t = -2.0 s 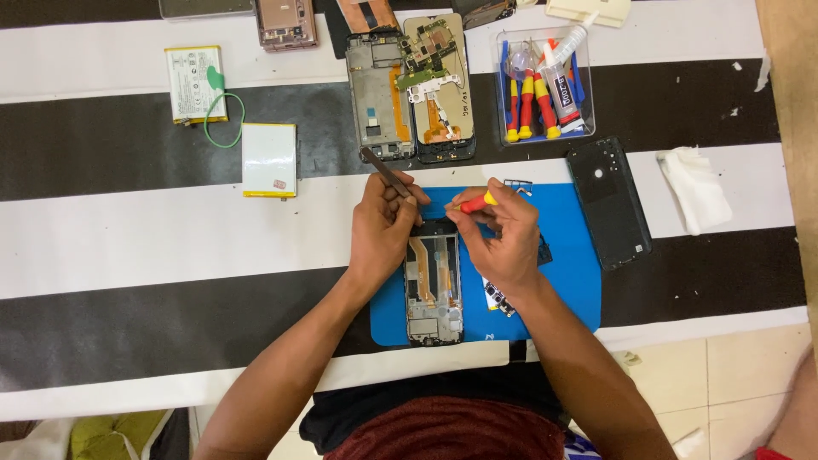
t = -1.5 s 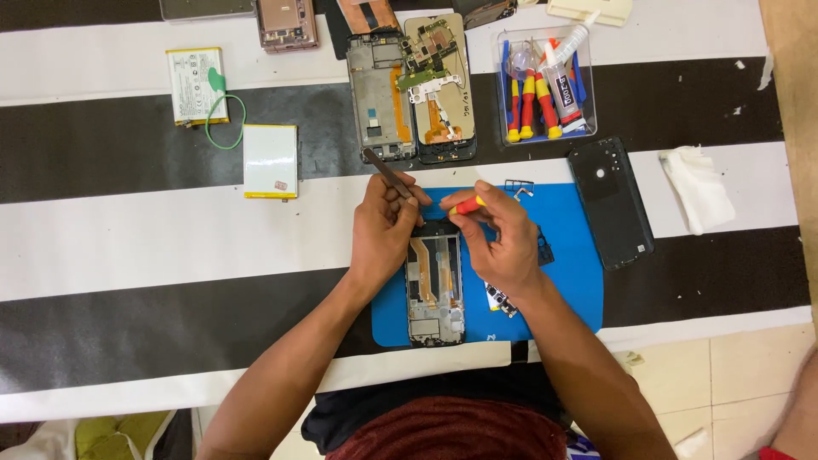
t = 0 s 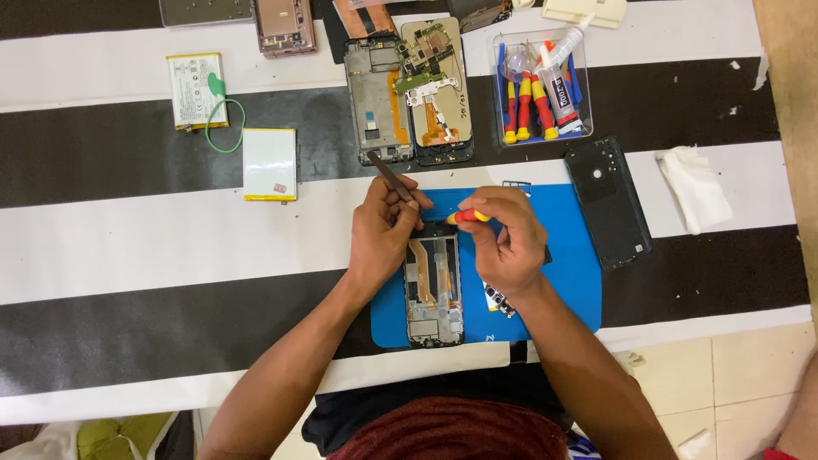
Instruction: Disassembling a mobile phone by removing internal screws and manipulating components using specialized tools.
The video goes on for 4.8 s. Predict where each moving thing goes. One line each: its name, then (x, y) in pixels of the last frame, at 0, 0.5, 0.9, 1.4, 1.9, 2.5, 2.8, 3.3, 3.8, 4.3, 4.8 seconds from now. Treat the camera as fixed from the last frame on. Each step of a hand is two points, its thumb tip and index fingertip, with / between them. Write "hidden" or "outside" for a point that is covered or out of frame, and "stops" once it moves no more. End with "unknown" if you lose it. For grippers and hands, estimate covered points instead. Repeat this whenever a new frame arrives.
red and yellow screwdriver: (464, 216) (455, 212) (504, 208) (470, 263) stops
metal tweezers: (394, 181) (399, 184) (406, 187) (438, 222) (461, 183) (456, 184) (454, 183) (452, 178) (453, 177) (454, 177) (445, 188)
left hand: (412, 204)/(416, 186) (410, 197)/(418, 190) (419, 200)/(427, 188) (437, 228)/(399, 164) (424, 236)/(421, 218) stops
right hand: (462, 218)/(473, 203) (457, 221)/(458, 194) (504, 208)/(525, 167) (433, 236)/(446, 223) (456, 193)/(451, 186) (450, 193)/(447, 188) (450, 192)/(445, 187) (445, 190)/(440, 185) (446, 187)/(442, 184) (448, 189)/(443, 183) (442, 196)/(433, 189)

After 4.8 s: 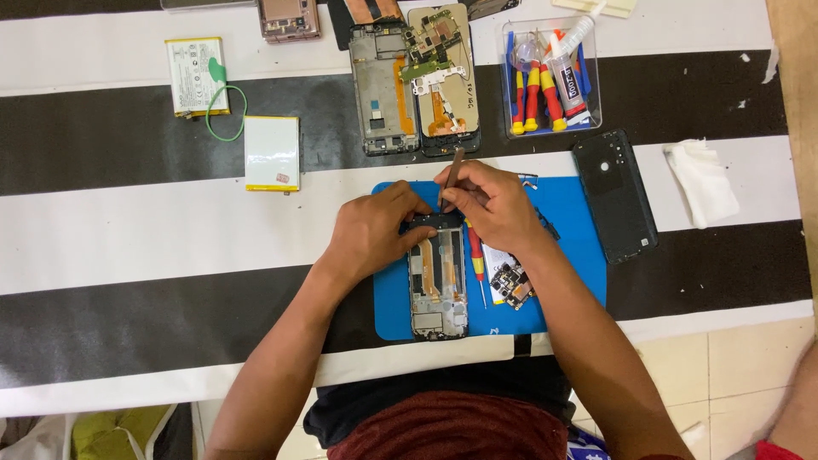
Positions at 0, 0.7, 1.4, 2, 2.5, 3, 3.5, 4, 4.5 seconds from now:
metal tweezers: (451, 180) (453, 170) (446, 172) (438, 173) stops
right hand: (448, 189)/(439, 181) (450, 184)/(441, 171) (441, 187)/(435, 175) (436, 186)/(426, 163) (436, 184)/(426, 159) stops

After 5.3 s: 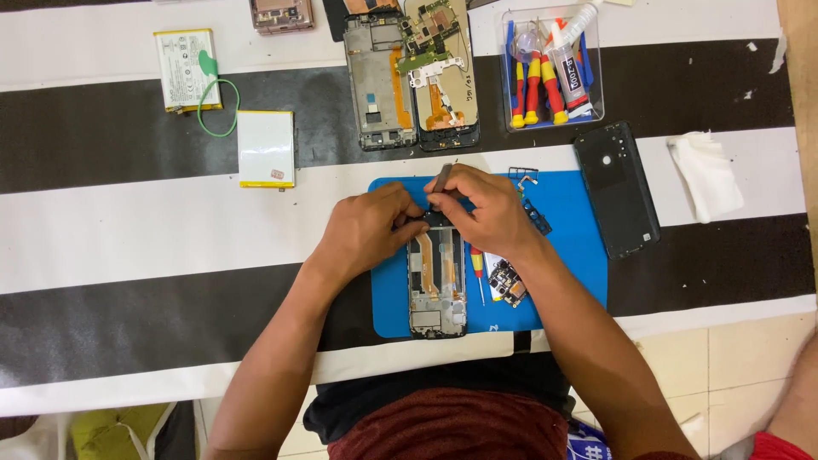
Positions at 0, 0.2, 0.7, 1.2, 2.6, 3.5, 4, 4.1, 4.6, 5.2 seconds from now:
red and yellow screwdriver: (477, 258) (477, 258) (477, 258) (477, 258) (477, 258) (477, 258) (477, 258) (477, 258) (476, 250) (491, 195)
metal tweezers: (438, 185) (442, 181) (445, 168) (442, 165) (455, 175) (452, 196) (462, 177) (446, 201) (389, 185) (374, 171)
left hand: (422, 225)/(413, 216) (421, 223)/(412, 216) (423, 224)/(413, 216) (422, 223)/(415, 216) (425, 229)/(421, 214) (430, 223)/(426, 213) (440, 224)/(436, 208) (443, 226)/(437, 204) (416, 197)/(407, 179) (409, 190)/(396, 178)
right hand: (432, 191)/(435, 196) (435, 189)/(433, 191) (440, 184)/(432, 176) (439, 182)/(428, 169) (454, 189)/(442, 173) (449, 203)/(437, 202) (452, 197)/(444, 187) (436, 210)/(441, 199) (468, 240)/(485, 227) (484, 200)/(513, 137)

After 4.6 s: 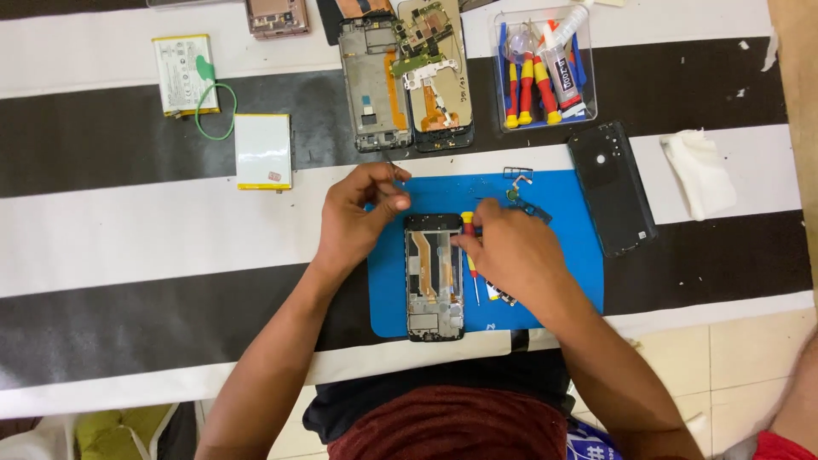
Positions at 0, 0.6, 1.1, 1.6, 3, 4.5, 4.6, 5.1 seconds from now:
red and yellow screwdriver: (470, 249) (481, 193) (440, 195) (439, 197) (434, 208) (465, 192) stops
metal tweezers: (383, 185) (369, 172) (355, 164) (356, 163) stops
left hand: (411, 198)/(402, 179) (404, 191)/(390, 179) (387, 176)/(379, 170) (390, 175)/(381, 169) stops
right hand: (463, 240)/(480, 226) (476, 199)/(503, 136) (437, 204)/(455, 169) (436, 204)/(451, 176) (431, 213)/(431, 200) (460, 200)/(479, 164) stops

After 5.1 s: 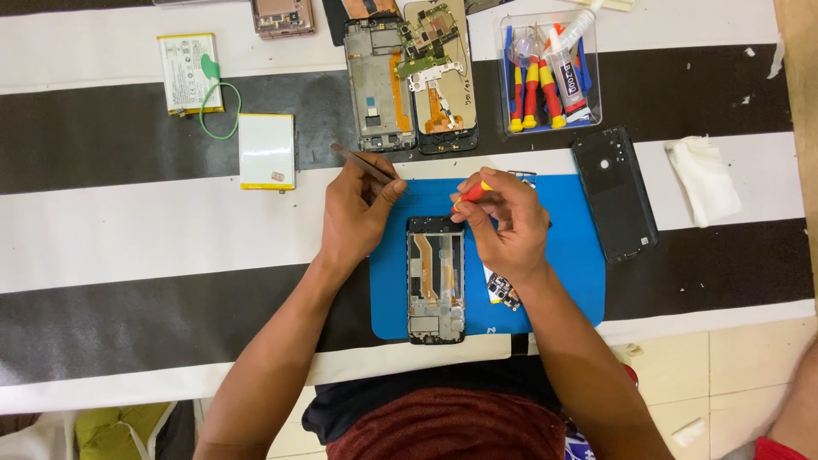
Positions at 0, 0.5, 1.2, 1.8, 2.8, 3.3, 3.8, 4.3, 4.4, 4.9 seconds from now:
red and yellow screwdriver: (470, 194) (471, 193) (466, 198) (507, 162) (468, 201) (471, 200) (517, 193) (519, 210) stops
metal tweezers: (367, 165) (367, 165) (367, 166) (385, 168) (401, 172) (399, 172) (418, 192) (449, 220) (487, 200) (477, 260)
left hand: (398, 179)/(389, 171) (400, 178)/(390, 171) (399, 179)/(390, 172) (401, 182)/(404, 172) (418, 193)/(421, 187) (418, 192)/(420, 187) (435, 212)/(438, 203) (453, 242)/(450, 218) (441, 238)/(435, 199) (429, 232)/(429, 212)
right hand: (464, 204)/(484, 169) (463, 203)/(485, 168) (458, 207)/(474, 177) (500, 171)/(547, 115) (461, 210)/(487, 172) (460, 209)/(492, 169) (508, 203)/(515, 156) (451, 232)/(449, 223) (468, 209)/(491, 226) (456, 247)/(458, 245)

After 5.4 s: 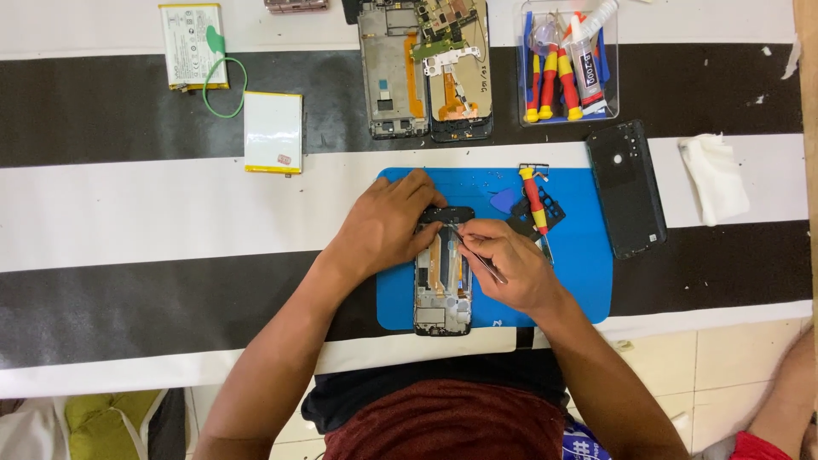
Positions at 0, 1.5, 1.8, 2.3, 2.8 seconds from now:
metal tweezers: (479, 257) (494, 242) (497, 238) (496, 194) (502, 185)
right hand: (458, 248)/(466, 247) (471, 230)/(473, 231) (472, 227)/(475, 223) (479, 201)/(494, 175) (488, 191)/(508, 163)

